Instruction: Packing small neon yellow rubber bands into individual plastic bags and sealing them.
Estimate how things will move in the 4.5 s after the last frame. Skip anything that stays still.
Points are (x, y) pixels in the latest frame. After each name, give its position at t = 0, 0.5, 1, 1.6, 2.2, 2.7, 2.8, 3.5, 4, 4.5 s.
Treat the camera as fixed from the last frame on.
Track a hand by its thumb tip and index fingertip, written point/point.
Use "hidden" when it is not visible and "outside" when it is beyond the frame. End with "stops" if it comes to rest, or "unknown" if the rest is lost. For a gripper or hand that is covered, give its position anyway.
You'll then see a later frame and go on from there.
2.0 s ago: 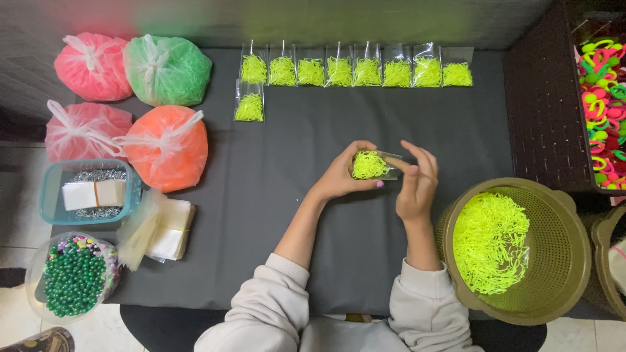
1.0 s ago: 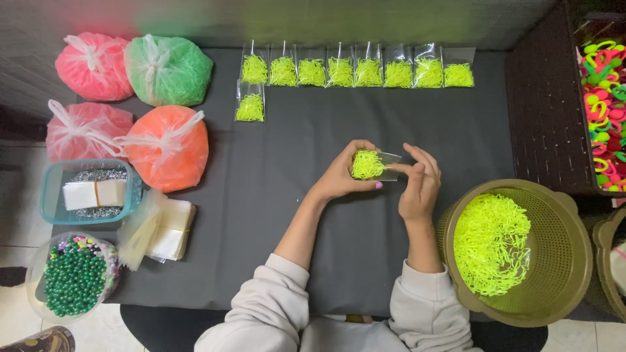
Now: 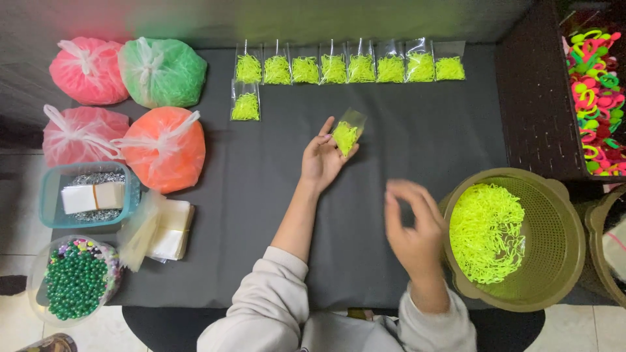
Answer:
small clear plastic bag of neon yellow rubber bands: (347, 134) (346, 134) (347, 136) (357, 142) (364, 154) stops
small pinch of neon yellow rubber bands: hidden hidden (508, 237) (385, 151) (378, 151) (375, 151) (373, 152) hidden hidden hidden
left hand: (331, 135)/(336, 116) (331, 136)/(334, 124) (332, 137)/(335, 125) (342, 139)/(348, 125) (358, 146)/(359, 131) stops
right hand: (391, 195)/(388, 185) (469, 262)/(482, 254) (509, 244)/(520, 240) (390, 159)/(395, 148) (382, 156)/(387, 147) (380, 154)/(379, 148) (381, 153)/(379, 152) (401, 167)/(379, 152) (404, 162)/(383, 158) (405, 162)/(382, 163)

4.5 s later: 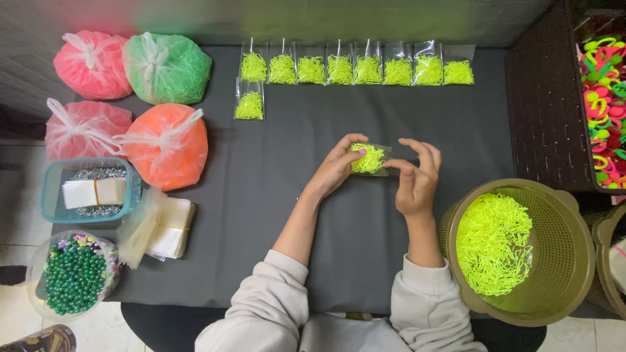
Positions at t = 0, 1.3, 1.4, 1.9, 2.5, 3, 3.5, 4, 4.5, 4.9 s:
left hand: (360, 152)/(364, 138) (366, 155)/(371, 142) (367, 155)/(371, 142) (364, 155)/(368, 142) (365, 155)/(368, 142) (368, 158)/(374, 146) (373, 159)/(380, 151) (366, 155)/(370, 140) (366, 155)/(370, 143) (366, 156)/(372, 146)
right hand: (408, 169)/(385, 168) (412, 168)/(386, 167) (409, 167)/(384, 162) (404, 167)/(380, 161) (403, 165)/(379, 154) (399, 171)/(380, 168) (386, 173)/(374, 162) (410, 173)/(380, 160) (405, 171)/(379, 153) (397, 169)/(374, 151)

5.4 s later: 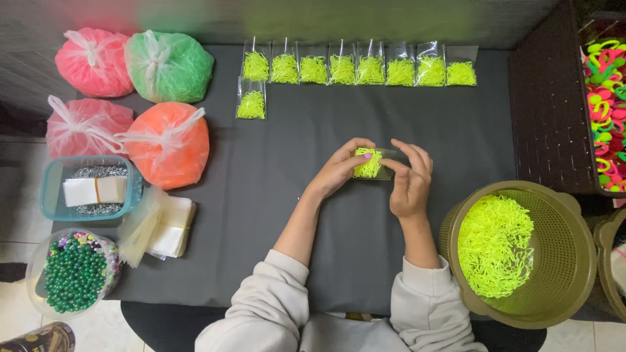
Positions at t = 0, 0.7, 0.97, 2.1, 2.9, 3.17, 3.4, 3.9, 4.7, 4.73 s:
left hand: (368, 155)/(373, 144) (369, 153)/(365, 139) (378, 164)/(372, 138) (371, 153)/(373, 147) (361, 157)/(362, 140) (358, 161)/(366, 153) (349, 152)/(363, 151) (366, 158)/(367, 152) stops
right hand: (406, 169)/(378, 163) (398, 149)/(397, 148) (390, 151)/(388, 151) (374, 155)/(378, 151) (372, 161)/(373, 153) (376, 160)/(373, 156) (377, 158)/(373, 161) (379, 156)/(379, 141) (369, 156)/(371, 153) (369, 156)/(370, 153)

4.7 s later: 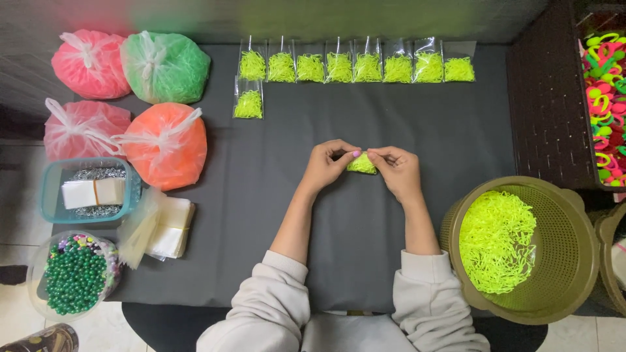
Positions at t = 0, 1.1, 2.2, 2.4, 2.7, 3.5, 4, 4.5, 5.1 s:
small clear plastic bag of neon yellow rubber bands: (362, 162) (364, 155) (299, 112) (281, 110) (278, 109) (280, 103) stops
left hand: (359, 154)/(361, 150) (348, 138)/(350, 122) (312, 138)/(312, 129) (294, 137)/(300, 128) (304, 135)/(291, 117) (307, 134)/(289, 114) stops
right hand: (367, 152)/(368, 150) (373, 150)/(381, 132) (384, 143)/(391, 125) stops

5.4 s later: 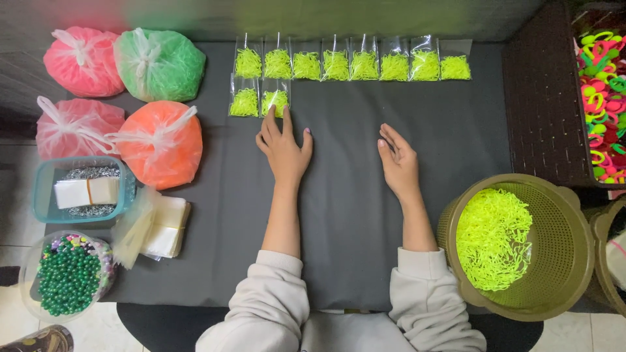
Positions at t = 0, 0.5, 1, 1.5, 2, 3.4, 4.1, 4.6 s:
left hand: (306, 131)/(287, 109) (306, 131)/(287, 108) (302, 130)/(282, 107) (158, 222)/(164, 206) (145, 242)/(148, 228) (359, 147)/(357, 145) (359, 142)/(351, 131) (355, 138)/(348, 130)
right hand: (381, 142)/(385, 126) (381, 142)/(385, 126) (383, 140)/(384, 127) (386, 139)/(380, 132) (385, 138)/(379, 135) (375, 142)/(377, 137) (366, 150)/(373, 155) (365, 149)/(381, 141)

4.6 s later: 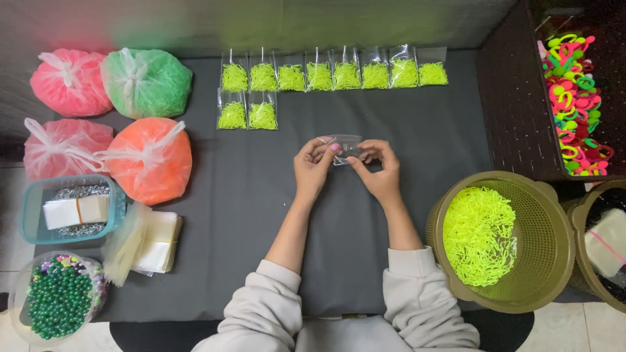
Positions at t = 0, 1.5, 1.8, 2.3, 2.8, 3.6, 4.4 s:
small empty clear plastic bag: (343, 150) (350, 153) (356, 151) (356, 153) (352, 156) (339, 141) (340, 138)
left hand: (339, 145)/(332, 139) (354, 162)/(336, 128) (355, 162)/(346, 142) (359, 167)/(352, 142) (354, 161)/(351, 152) (334, 147)/(332, 139) (333, 146)/(331, 136)
right hand: (349, 156)/(364, 148) (375, 151)/(345, 151) (371, 152)/(351, 144) (366, 156)/(345, 155) (370, 156)/(349, 156) (451, 227)/(451, 211) (480, 244)/(493, 241)

